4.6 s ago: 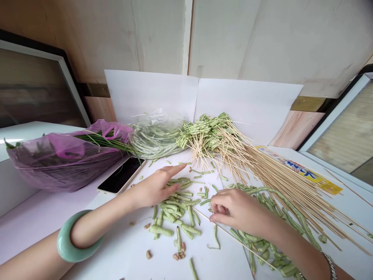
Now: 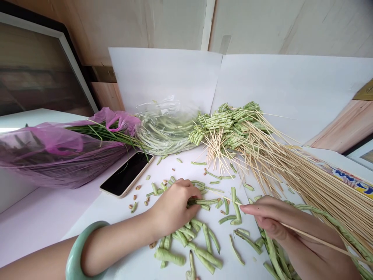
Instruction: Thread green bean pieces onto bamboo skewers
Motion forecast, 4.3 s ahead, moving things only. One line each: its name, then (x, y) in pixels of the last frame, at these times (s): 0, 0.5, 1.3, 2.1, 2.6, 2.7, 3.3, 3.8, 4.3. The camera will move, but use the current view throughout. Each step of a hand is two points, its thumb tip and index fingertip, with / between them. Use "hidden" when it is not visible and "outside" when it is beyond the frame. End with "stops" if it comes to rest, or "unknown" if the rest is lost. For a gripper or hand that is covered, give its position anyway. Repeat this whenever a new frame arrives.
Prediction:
bamboo skewer: (280, 222) (289, 228) (289, 243) (295, 206) (278, 225) (275, 234) (291, 244) (292, 226) (285, 235)
green bean piece: (236, 205) (248, 229) (244, 237) (247, 211) (241, 214) (240, 219) (236, 224) (243, 212) (252, 222)
green bean piece: (203, 202) (219, 230) (219, 232) (220, 215) (208, 204) (207, 203) (225, 222) (239, 212) (244, 217)
green bean piece: hidden hidden hidden hidden hidden hidden hidden (188, 217) (202, 199)
left hand: (195, 205)/(202, 205) (215, 234)/(213, 233) (215, 233)/(212, 235) (212, 202)/(211, 203) (217, 208)/(209, 208) (216, 208)/(210, 207) (222, 227)/(219, 214) (189, 229)/(195, 231) (215, 203)/(206, 195)
right hand: (259, 214)/(244, 213) (274, 217)/(278, 243) (261, 232)/(270, 257) (269, 199)/(267, 223) (272, 218)/(264, 232) (267, 228)/(261, 241) (259, 235)/(254, 245) (279, 213)/(274, 236) (303, 240)/(284, 235)

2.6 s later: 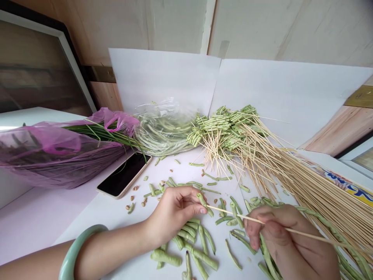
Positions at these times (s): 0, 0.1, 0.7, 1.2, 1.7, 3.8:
bamboo skewer: (271, 226) (268, 234) (283, 244) (284, 226) (277, 235) (260, 260)
green bean piece: (237, 215) (235, 220) (232, 224) (238, 213) (247, 222) (218, 234)
green bean piece: (205, 205) (204, 204) (221, 223) (234, 213) (239, 218) (215, 229)
green bean piece: hidden hidden hidden (185, 218) (199, 200) (213, 224)
left hand: (214, 209)/(206, 209) (212, 209)/(207, 208) (218, 227)/(215, 215) (185, 230)/(192, 232) (212, 204)/(203, 196) (221, 237)/(212, 223)
right hand: (265, 218)/(258, 232) (261, 228)/(254, 241) (253, 235)/(249, 245) (272, 214)/(268, 236) (293, 239)/(276, 235) (242, 250)/(238, 250)

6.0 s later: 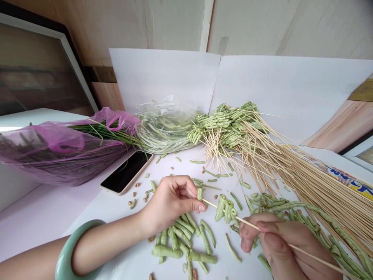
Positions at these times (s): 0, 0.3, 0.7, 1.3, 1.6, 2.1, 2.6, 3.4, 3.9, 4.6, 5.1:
bamboo skewer: (265, 233) (271, 229) (276, 228) (277, 226) (280, 231) (276, 212) (274, 212) (270, 231) (268, 235) (271, 216) (252, 189)
green bean piece: (233, 215) (232, 214) (226, 209) (224, 208) (225, 208) (232, 201) (232, 204) (238, 214) (230, 215) (229, 207) (198, 170)
green bean piece: (229, 212) (228, 211) (223, 207) (220, 206) (221, 208) (226, 199) (226, 203) (234, 211) (226, 211) (224, 205) (195, 169)
green bean piece: (226, 209) (223, 208) (219, 206) (217, 205) (216, 207) (223, 199) (223, 203) (230, 208) (223, 209) (220, 204) (192, 168)
green bean piece: (220, 208) (219, 207) (214, 205) (212, 204) (211, 206) (219, 198) (220, 203) (224, 206) (218, 208) (216, 203) (189, 167)
green bean piece: (199, 194) (199, 195) (198, 196) (198, 196) (198, 200) (214, 197) (214, 201) (218, 206) (212, 207) (211, 201) (186, 166)
green bean piece: hidden hidden hidden hidden hidden hidden (182, 194) (201, 196) (203, 198) (205, 200) (183, 164)
left hand: (211, 209)/(195, 200) (211, 211)/(195, 201) (211, 211)/(194, 200) (211, 212)/(194, 200) (214, 222)/(196, 206) (200, 182)/(195, 184) (176, 198)/(183, 202) (207, 199)/(201, 193) (208, 206)/(205, 200) (219, 220)/(212, 210) (189, 163)/(188, 173)
right hand: (269, 232)/(256, 236) (264, 222)/(252, 231) (250, 219)/(246, 230) (245, 214)/(246, 228) (242, 220)/(243, 235) (254, 201)/(257, 219) (256, 199)/(254, 217) (271, 225)/(259, 232) (259, 227)/(254, 243) (252, 203)/(252, 221) (276, 190)/(265, 192)

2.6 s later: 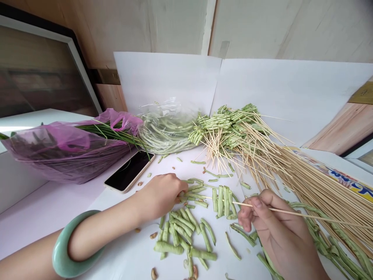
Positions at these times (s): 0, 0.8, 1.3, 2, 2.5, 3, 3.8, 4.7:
bamboo skewer: (272, 209) (268, 227) (266, 231) (268, 213) (251, 188) (251, 190) (260, 184) (259, 186)
green bean piece: (231, 202) (238, 211) (230, 212) (228, 205) (199, 170) (208, 172) (225, 178) (221, 178)
green bean piece: (226, 201) (234, 208) (226, 209) (224, 203) (196, 168) (205, 171) (221, 178) (218, 178)
green bean piece: (223, 201) (230, 206) (222, 207) (220, 202) (193, 168) (202, 169) (218, 177) (215, 177)
green bean piece: (220, 201) (224, 203) (218, 206) (216, 201) (190, 167) (199, 169) (215, 177) (211, 177)
green bean piece: (214, 199) (218, 203) (213, 205) (211, 199) (187, 165) (195, 167) (210, 177) (207, 177)
green bean piece: (183, 193) (202, 194) (203, 196) (206, 198) (184, 163) (189, 166) (207, 176) (203, 176)
left hand: (177, 196)/(184, 201) (208, 197)/(202, 191) (209, 204)/(205, 198) (219, 216)/(213, 208) (190, 162)/(190, 172) (194, 169)/(190, 181) (189, 180)/(193, 176) (198, 179)/(193, 173)
right hand: (255, 197)/(253, 215) (269, 222)/(257, 228) (257, 224)/(252, 239) (251, 201)/(251, 218) (274, 189)/(263, 191) (265, 188)/(257, 184) (288, 182)/(284, 187) (289, 187)/(280, 191)

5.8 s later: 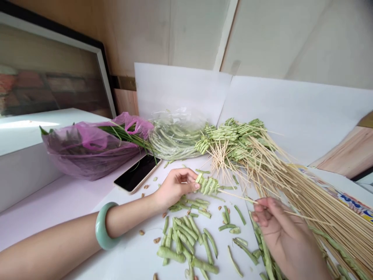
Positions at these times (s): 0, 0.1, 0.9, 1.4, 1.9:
bamboo skewer: (256, 202) (244, 198) (251, 136) (288, 109) hidden
green bean piece: (216, 187) (212, 183) (221, 116) (278, 77) hidden
green bean piece: (213, 186) (209, 182) (219, 114) (276, 74) hidden
green bean piece: (211, 185) (207, 181) (217, 111) (276, 72) hidden
green bean piece: (208, 184) (205, 180) (214, 109) (275, 70) hidden
green bean piece: (205, 184) (202, 179) (213, 107) (275, 67) hidden
green bean piece: (202, 183) (199, 178) (211, 105) (274, 64) hidden
green bean piece: (198, 181) (196, 175) (209, 102) (273, 63) hidden
left hand: (205, 187)/(198, 182) (202, 180)/(196, 175) (174, 149)/(175, 149) (171, 144)/(171, 146) (153, 162)/(150, 157)
right hand: (266, 201)/(261, 202) (265, 199)/(256, 198) (285, 163)/(268, 159) (295, 135)/(291, 138) (276, 146)/(285, 152)

